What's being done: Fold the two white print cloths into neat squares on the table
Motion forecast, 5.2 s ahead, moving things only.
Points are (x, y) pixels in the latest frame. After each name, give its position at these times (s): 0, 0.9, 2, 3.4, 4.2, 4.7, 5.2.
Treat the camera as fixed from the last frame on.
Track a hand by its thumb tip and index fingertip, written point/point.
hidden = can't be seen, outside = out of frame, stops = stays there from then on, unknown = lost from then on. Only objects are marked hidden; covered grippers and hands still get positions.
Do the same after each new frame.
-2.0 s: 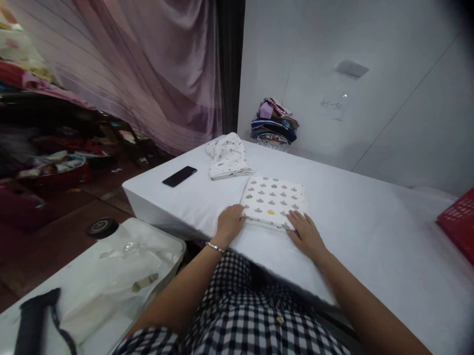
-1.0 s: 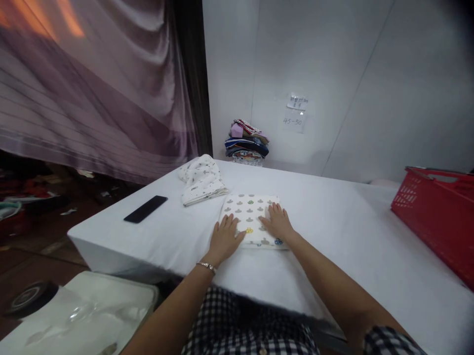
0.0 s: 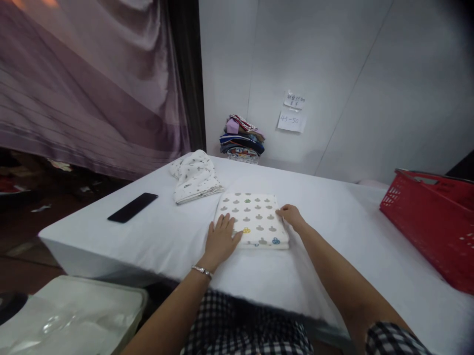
left hand: (239, 232)/(235, 219) (239, 215)/(234, 206) (241, 218)/(236, 208) (241, 219)/(236, 208) (243, 218)/(236, 207) (244, 205)/(237, 196) (229, 207)/(223, 201)
right hand: (277, 212)/(280, 214) (279, 213)/(280, 218) (276, 204)/(278, 210) (282, 226)/(288, 233) (257, 210)/(264, 201) (257, 211)/(263, 202) (277, 209)/(280, 203)

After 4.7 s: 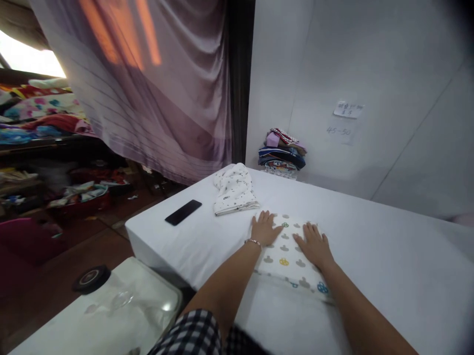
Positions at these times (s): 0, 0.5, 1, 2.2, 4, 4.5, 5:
white cloth with grey mushroom print: (292, 250) (292, 250) (292, 250) (292, 250) (304, 225) (333, 257) (318, 268)
left hand: (282, 227)/(273, 215) (264, 227)/(259, 218) (257, 248)/(247, 236) (255, 259)/(262, 248) (308, 217)/(305, 205) (292, 221)/(295, 221) (282, 269)/(290, 274)
right hand: (296, 236)/(303, 226) (323, 241)/(326, 232) (342, 281)/(343, 267) (327, 302)/(328, 276) (327, 254)/(327, 232) (379, 227)/(364, 220) (309, 226)/(308, 216)

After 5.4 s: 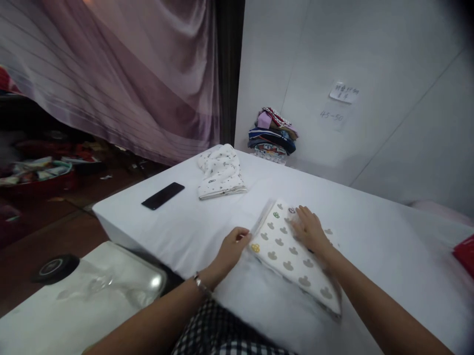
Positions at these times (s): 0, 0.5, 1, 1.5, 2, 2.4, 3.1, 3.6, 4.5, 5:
left hand: (251, 236)/(251, 237) (263, 229)/(260, 232) (277, 217)/(268, 221) (273, 214)/(266, 218) (271, 209)/(266, 213) (272, 209)/(267, 212) (290, 219)/(286, 206) (289, 214)/(284, 203) (256, 251)/(264, 238) (253, 251)/(258, 236)
right hand: (294, 223)/(295, 210) (285, 239)/(285, 224) (293, 242)/(295, 227) (299, 243)/(303, 230) (299, 241)/(302, 229) (308, 234)/(314, 224) (300, 228)/(304, 218) (314, 252)/(316, 238) (325, 298)/(323, 272) (328, 301)/(323, 275)

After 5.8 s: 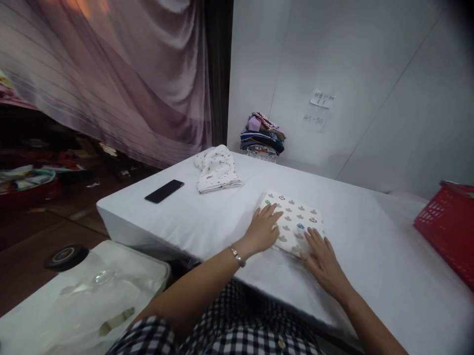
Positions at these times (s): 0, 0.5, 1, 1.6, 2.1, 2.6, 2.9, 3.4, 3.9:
white cloth with grey mushroom print: (290, 224) (290, 224) (290, 224) (290, 224) (290, 224) (290, 224) (290, 224) (292, 224) (301, 230)
left hand: (273, 226)/(279, 212) (270, 213)/(267, 206) (265, 201)/(262, 203) (282, 205)/(277, 195) (280, 206)/(273, 196) (278, 201)/(273, 193) (283, 219)/(281, 207) (273, 248)/(280, 226) (266, 240)/(287, 232)
right hand: (304, 255)/(304, 233) (299, 244)/(297, 229) (296, 244)/(296, 230) (295, 214)/(302, 205) (298, 213)/(307, 207) (322, 224)/(325, 222) (330, 246)/(325, 243) (322, 241)/(317, 241) (334, 250)/(329, 249)

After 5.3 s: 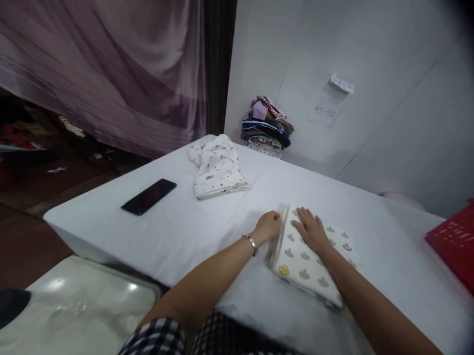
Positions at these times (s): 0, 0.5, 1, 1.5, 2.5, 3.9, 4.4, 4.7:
left hand: (281, 221)/(284, 220) (274, 224)/(278, 217) (280, 224)/(284, 221) (282, 227)/(286, 225) (282, 226)/(283, 226) (282, 230)/(282, 229) stops
right hand: (296, 223)/(297, 210) (300, 220)/(296, 218) (287, 219)/(292, 214) (289, 220)/(288, 213) (284, 219)/(286, 215) (279, 253)/(274, 259) (283, 216)/(284, 205) (286, 213)/(286, 202)

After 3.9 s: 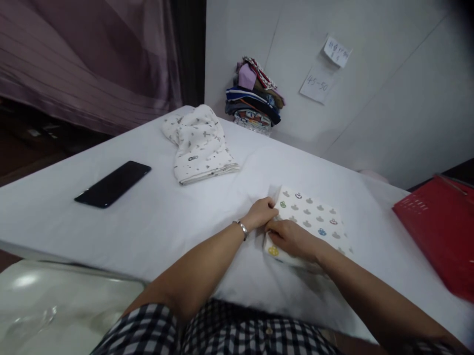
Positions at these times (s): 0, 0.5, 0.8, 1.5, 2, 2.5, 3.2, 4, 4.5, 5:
white cloth with grey mushroom print: (308, 228) (308, 228) (308, 228) (308, 228) (308, 228) (308, 228) (308, 228) (308, 228) (313, 234) (315, 238)
left hand: (275, 212)/(274, 211) (273, 214)/(273, 209) (273, 214)/(272, 208) (279, 219)/(282, 221) (275, 218)/(280, 219) (273, 218)/(279, 218) (296, 204)/(288, 189) (280, 217)/(264, 209) (290, 220)/(277, 215) (294, 216)/(294, 219)
right hand: (274, 236)/(269, 241) (276, 198)/(276, 187) (279, 195)/(278, 184) (274, 197)/(273, 186) (305, 206)/(307, 196) (320, 223)/(322, 212) (315, 255)/(315, 234) (350, 241)/(344, 232) (342, 241)/(335, 230) (341, 242)/(335, 230)

